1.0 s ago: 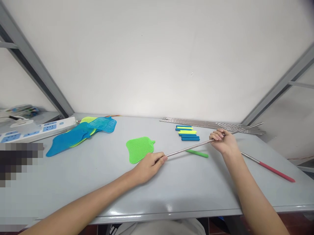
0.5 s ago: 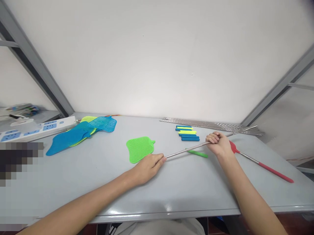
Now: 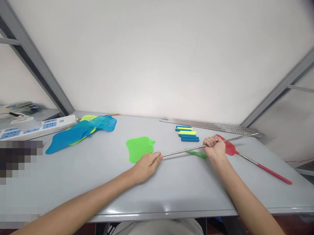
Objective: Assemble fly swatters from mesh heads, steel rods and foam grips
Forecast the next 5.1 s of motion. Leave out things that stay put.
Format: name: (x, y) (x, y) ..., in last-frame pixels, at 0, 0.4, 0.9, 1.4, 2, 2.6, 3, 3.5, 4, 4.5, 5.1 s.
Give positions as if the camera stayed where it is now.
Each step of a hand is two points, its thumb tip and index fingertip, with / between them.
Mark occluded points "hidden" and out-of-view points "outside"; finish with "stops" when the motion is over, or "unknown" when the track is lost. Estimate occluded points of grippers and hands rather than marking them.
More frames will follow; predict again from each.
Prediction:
left hand: (163, 156)/(157, 165) (163, 156)/(156, 164) (163, 156)/(156, 165) (164, 158)/(157, 166) (165, 159)/(158, 168) (166, 160)/(160, 170) (170, 165)/(163, 171) (168, 162)/(161, 171) (168, 165)/(162, 173) (165, 164)/(159, 171) (165, 163)/(159, 171)
right hand: (214, 136)/(218, 142) (215, 135)/(218, 142) (211, 138)/(214, 145) (209, 139)/(211, 146) (206, 141)/(208, 147) (205, 141)/(207, 148) (205, 137)/(209, 143) (206, 136)/(211, 142) (204, 137)/(209, 143) (206, 140)/(208, 147) (205, 141)/(207, 147)

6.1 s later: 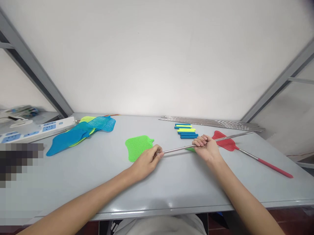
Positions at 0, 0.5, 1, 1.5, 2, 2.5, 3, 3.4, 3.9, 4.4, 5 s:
left hand: (162, 153)/(162, 157) (162, 153)/(161, 157) (164, 155)/(163, 162) (164, 156)/(162, 163) (163, 155)/(161, 163) (163, 157)/(161, 165) (162, 157)/(157, 165) (159, 156)/(154, 163) stops
right hand: (202, 137)/(207, 142) (201, 137)/(207, 142) (201, 137)/(207, 142) (202, 132)/(207, 137) (210, 132)/(214, 135) (209, 133)/(214, 137) (208, 133)/(211, 139) (209, 131)/(211, 140) unknown

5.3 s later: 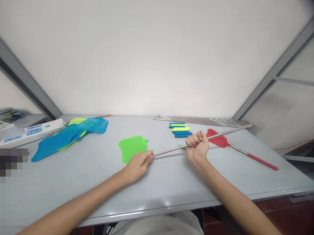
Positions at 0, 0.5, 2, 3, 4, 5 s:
left hand: (153, 156)/(149, 165) (154, 156)/(150, 165) (159, 159)/(157, 166) (159, 160)/(158, 165) (159, 161)/(155, 167) (158, 162)/(154, 166)
right hand: (202, 131)/(201, 141) (197, 133)/(197, 142) (208, 129)/(211, 135) (204, 130)/(208, 136) (202, 132)/(206, 137) (203, 133)/(205, 139)

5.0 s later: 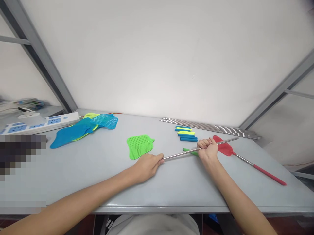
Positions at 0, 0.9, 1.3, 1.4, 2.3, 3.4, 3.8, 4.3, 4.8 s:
right hand: (209, 138)/(211, 145) (203, 141)/(204, 147) (198, 142)/(200, 149) (199, 142)/(200, 149) (200, 137)/(203, 143) (202, 138)/(206, 144) (201, 139)/(204, 145) (199, 140)/(201, 147) (198, 142)/(198, 148)

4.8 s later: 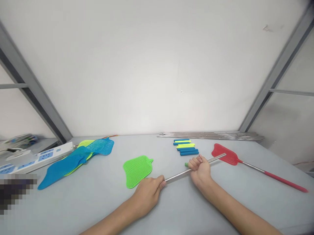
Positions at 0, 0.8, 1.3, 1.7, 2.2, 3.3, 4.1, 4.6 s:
left hand: (164, 181)/(160, 190) (164, 181)/(161, 191) (165, 182)/(161, 190) (165, 184)/(162, 191) (166, 184)/(164, 190) (163, 180)/(160, 189) (165, 185)/(161, 191) (168, 190)/(162, 193)
right hand: (199, 155)/(201, 163) (199, 155)/(202, 163) (198, 156)/(201, 165) (198, 156)/(202, 164) (198, 153)/(204, 159) (206, 151)/(212, 155) (206, 151)/(211, 156) (204, 154)/(208, 161)

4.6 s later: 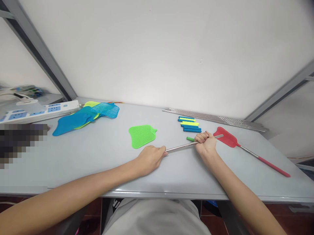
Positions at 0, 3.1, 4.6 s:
right hand: (206, 132)/(209, 138) (203, 129)/(206, 133) (199, 133)/(201, 140)

